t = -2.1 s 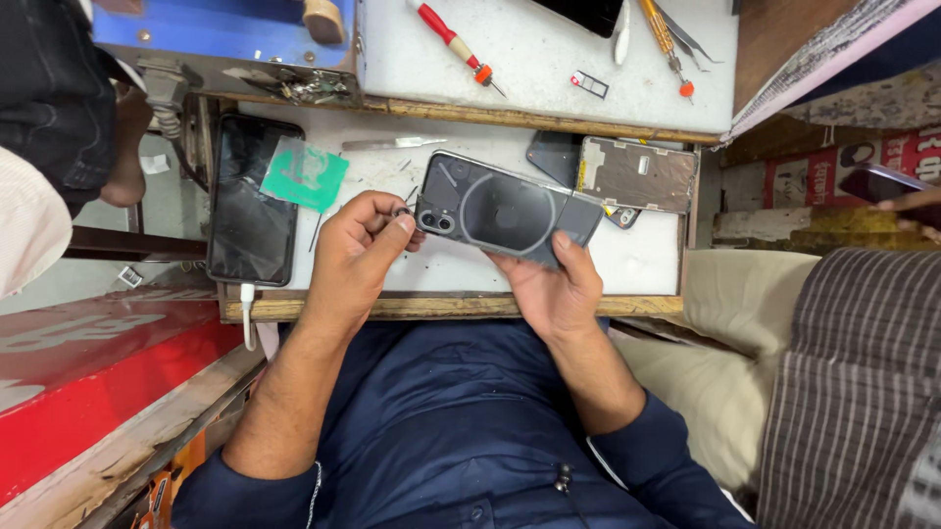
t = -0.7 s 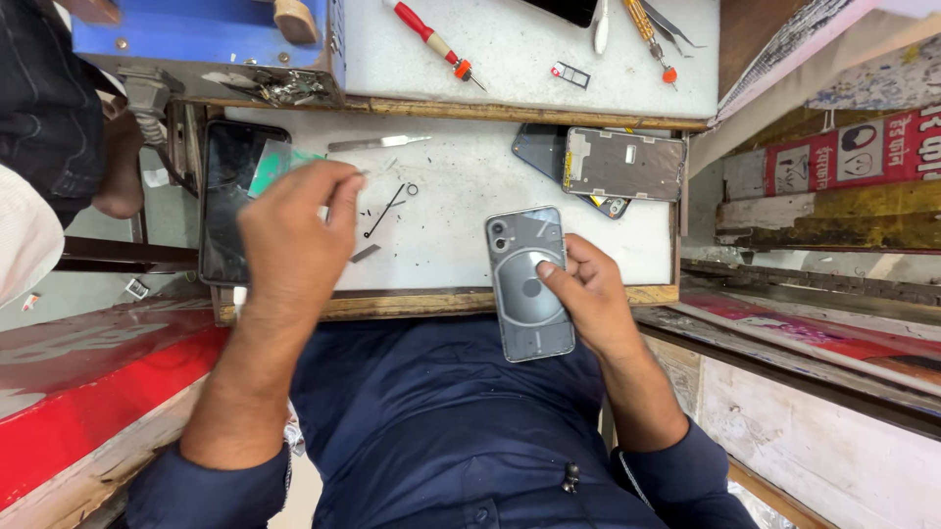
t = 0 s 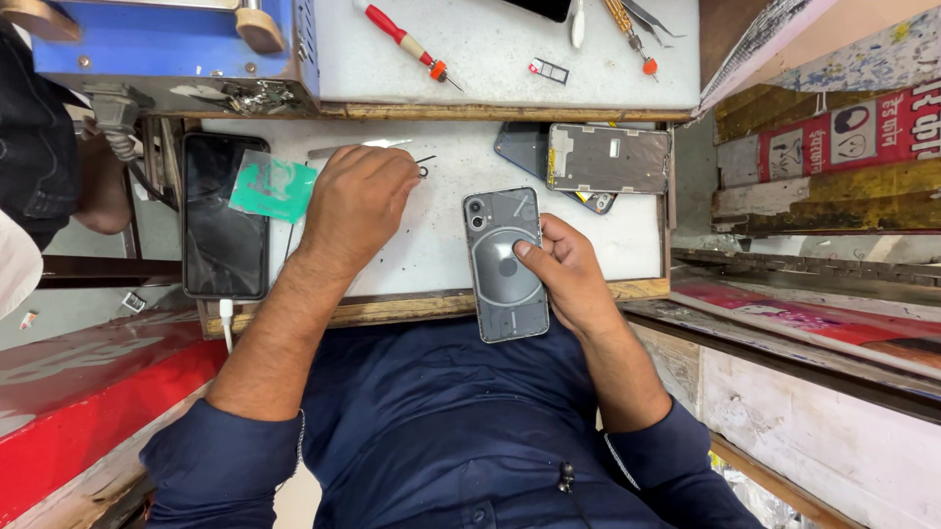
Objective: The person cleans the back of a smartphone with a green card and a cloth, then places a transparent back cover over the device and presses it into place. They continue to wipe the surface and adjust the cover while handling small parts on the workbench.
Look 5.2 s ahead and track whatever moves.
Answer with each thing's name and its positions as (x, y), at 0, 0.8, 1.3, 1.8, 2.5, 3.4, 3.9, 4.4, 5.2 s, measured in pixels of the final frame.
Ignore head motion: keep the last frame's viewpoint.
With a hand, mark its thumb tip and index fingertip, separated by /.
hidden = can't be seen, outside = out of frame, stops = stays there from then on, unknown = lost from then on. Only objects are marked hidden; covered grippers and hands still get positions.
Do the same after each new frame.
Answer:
grey smartphone with ring pattern: (506, 266) (498, 269) (497, 269) (491, 277) (491, 287) (489, 290) (498, 270) (484, 266) (484, 295)
black ring gasket with bent strip: (423, 170) (446, 168) stops
left hand: (414, 181)/(410, 174) (436, 178)/(433, 172) (415, 197)/(419, 181) (443, 250)/(445, 231) (425, 258)/(442, 253) (440, 252)/(444, 261) (332, 233)/(321, 234) (411, 248)/(398, 233) (457, 239)/(452, 229)
right hand: (521, 247)/(508, 227) (508, 247)/(501, 225) (508, 249)/(503, 224) (502, 263)/(499, 235) (496, 270)/(488, 242) (506, 271)/(497, 241) (514, 248)/(511, 224) (501, 247)/(498, 222) (482, 262)/(469, 241)

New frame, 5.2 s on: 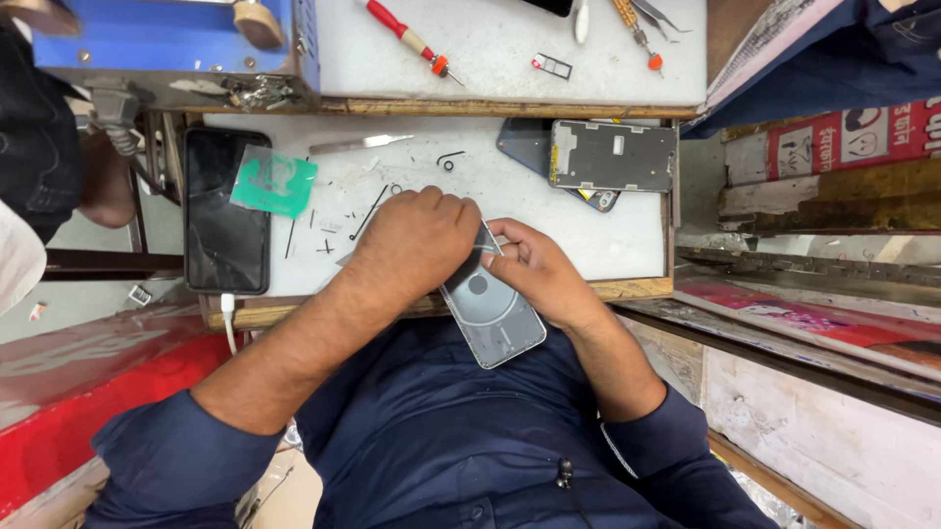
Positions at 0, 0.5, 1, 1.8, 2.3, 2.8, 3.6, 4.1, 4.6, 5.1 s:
grey smartphone with ring pattern: (485, 292) (489, 293) (491, 289) (490, 285) (496, 276) (539, 242) (491, 180) (462, 173) (359, 174) (437, 189)
left hand: (459, 236)/(454, 226) (463, 241)/(455, 233) (465, 238)/(456, 230) (463, 233)/(456, 224) (263, 205)/(235, 181) (421, 243)/(414, 200) (446, 228)/(455, 219) (418, 234)/(428, 220) (344, 243)/(358, 226) (397, 244)/(406, 227)
right hand: (484, 260)/(471, 238) (488, 257)/(473, 240) (490, 253)/(473, 241) (488, 248)/(469, 235) (504, 244)/(485, 222) (529, 236)/(523, 210) (607, 215)/(581, 190) (539, 213)/(539, 189) (546, 91)/(568, 83) (524, 149)/(517, 135)

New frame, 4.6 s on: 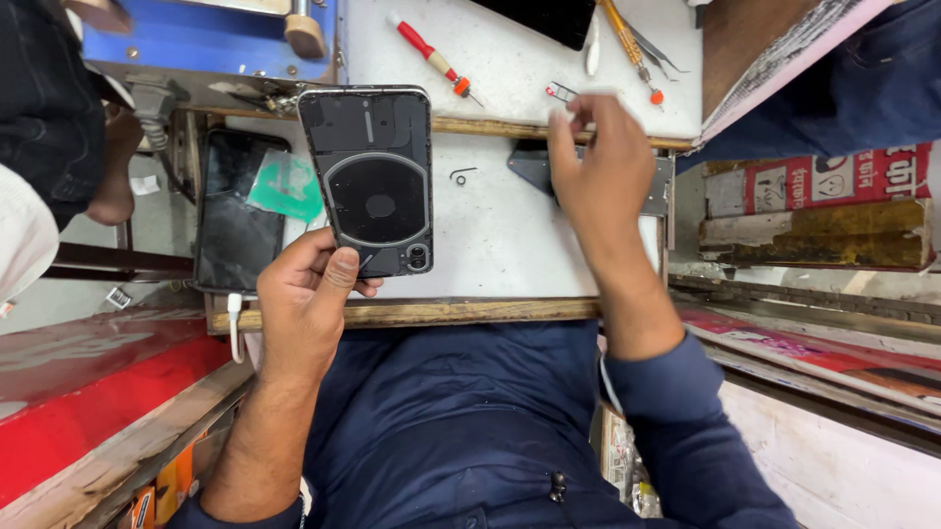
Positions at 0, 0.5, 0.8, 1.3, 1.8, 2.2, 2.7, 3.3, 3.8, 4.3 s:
grey smartphone with ring pattern: (372, 185) (443, 204) (505, 208) (510, 210) (503, 205) (498, 203) stops
small flat metal blade: hidden hidden hidden (362, 262) (428, 257) (445, 243) (444, 244) (448, 243) hidden hidden
left hand: (354, 250)/(366, 235) (402, 255)/(410, 239) (434, 241)/(429, 218) (360, 275)/(346, 258) (413, 260)/(417, 247) (430, 245)/(440, 235) (435, 239)/(438, 239) (441, 239)/(439, 236) (434, 243)/(437, 242) (431, 246)/(437, 243)
right hand: (552, 118)/(572, 112) (530, 171)/(523, 157) (517, 223)/(514, 194) (517, 223)/(517, 193) (512, 220)/(509, 184) (508, 218)/(505, 183) (505, 209)/(498, 178) (506, 211)/(501, 178) (505, 216)/(500, 183) (505, 219)/(499, 186)

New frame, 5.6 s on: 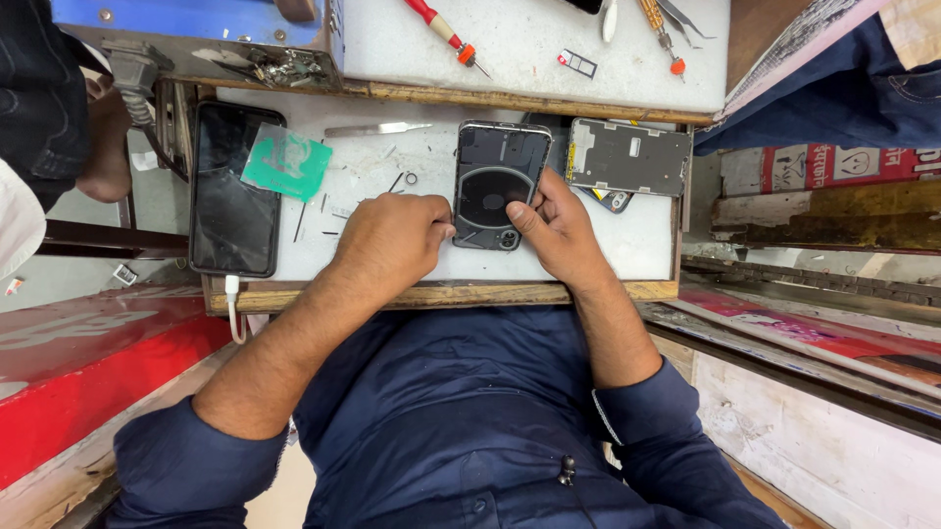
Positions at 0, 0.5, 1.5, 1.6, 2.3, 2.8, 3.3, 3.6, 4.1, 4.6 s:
grey smartphone with ring pattern: (500, 188) (497, 190) (492, 194) (493, 197) (503, 176) (527, 170) (544, 196) (538, 208) (548, 210) (549, 222)
left hand: (454, 229)/(441, 229) (455, 231)/(444, 231) (449, 237)/(441, 237) (451, 241)/(444, 240) (331, 219)/(340, 206) (324, 242)/(325, 231) (396, 251)/(392, 227) (443, 264)/(446, 243) (293, 195)/(262, 160) (332, 262)/(325, 244)
right hand: (512, 208)/(506, 172) (510, 211)/(502, 176) (507, 214)/(499, 182) (507, 215)/(501, 183) (516, 189)/(509, 157) (533, 187)/(541, 147) (556, 215)/(558, 186) (556, 224)/(554, 196) (552, 229)/(557, 198) (592, 230)/(591, 181)

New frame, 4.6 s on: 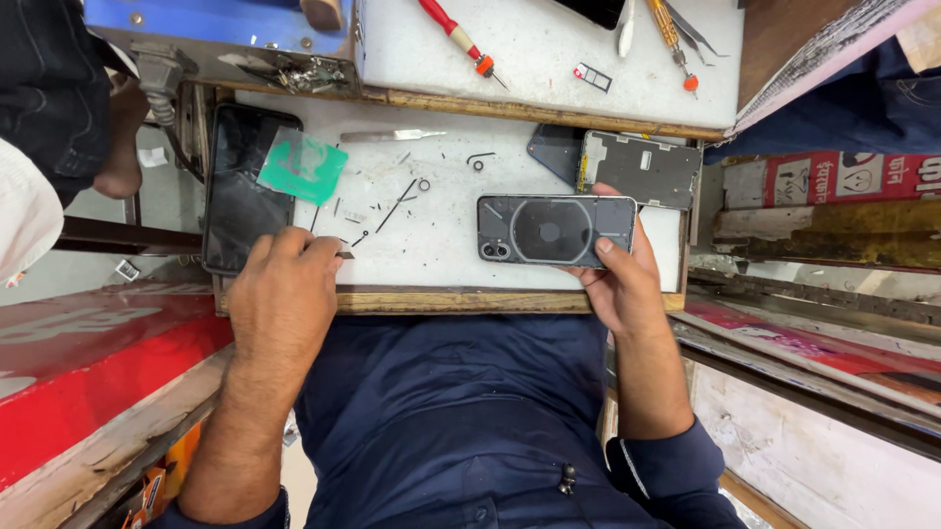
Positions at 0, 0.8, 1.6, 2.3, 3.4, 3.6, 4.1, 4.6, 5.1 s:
grey smartphone with ring pattern: (556, 231) (507, 250) (512, 249) (510, 240) (508, 243) (509, 241) (548, 241) (548, 205) (528, 200)
small flat metal blade: (344, 254) (440, 216) hidden hidden hidden hidden hidden (440, 240) (450, 242)
left hand: (339, 265)/(334, 247) (433, 220)/(433, 204) (435, 227)/(438, 221) (437, 217)/(432, 212) (435, 214)/(435, 210) (435, 211)/(434, 208) (399, 235)/(405, 223) (435, 252)/(436, 221) (448, 253)/(447, 239)
right hand: (599, 240)/(598, 191) (544, 264)/(540, 228) (548, 260)/(535, 226) (545, 248)/(534, 215) (546, 257)/(533, 218) (546, 255)/(534, 216) (586, 245)/(604, 197) (567, 186)/(592, 131) (525, 228)/(548, 165)

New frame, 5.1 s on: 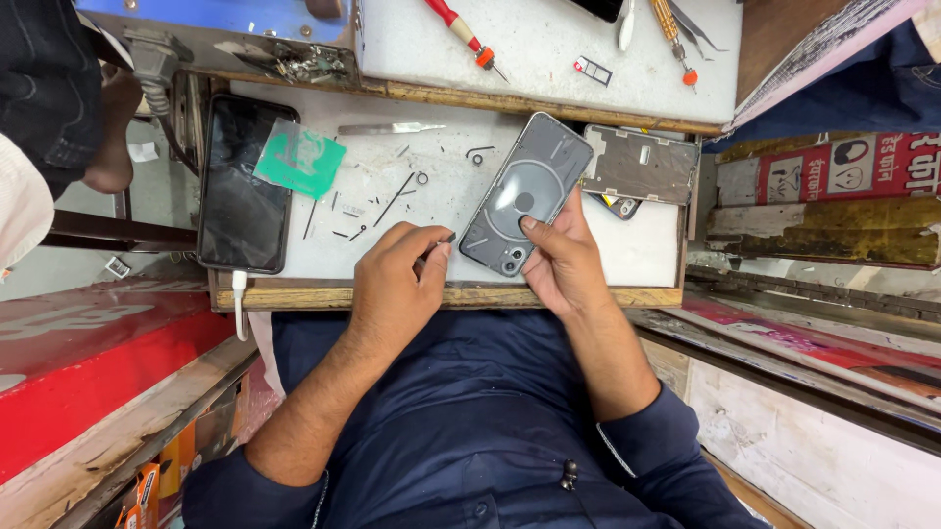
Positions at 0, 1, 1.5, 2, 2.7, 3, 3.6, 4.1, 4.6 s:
left hand: (446, 249)/(445, 234) (454, 246)/(458, 225) (451, 238)/(454, 220) (455, 235)/(448, 227) (445, 236)/(443, 222) (452, 237)/(452, 216) (450, 244)/(454, 214) (452, 242)/(454, 217) (452, 230)/(453, 218)
right hand: (524, 223)/(545, 160) (527, 219)/(528, 178) (525, 219)/(527, 176) (523, 222)/(532, 181) (530, 216)/(534, 172) stops

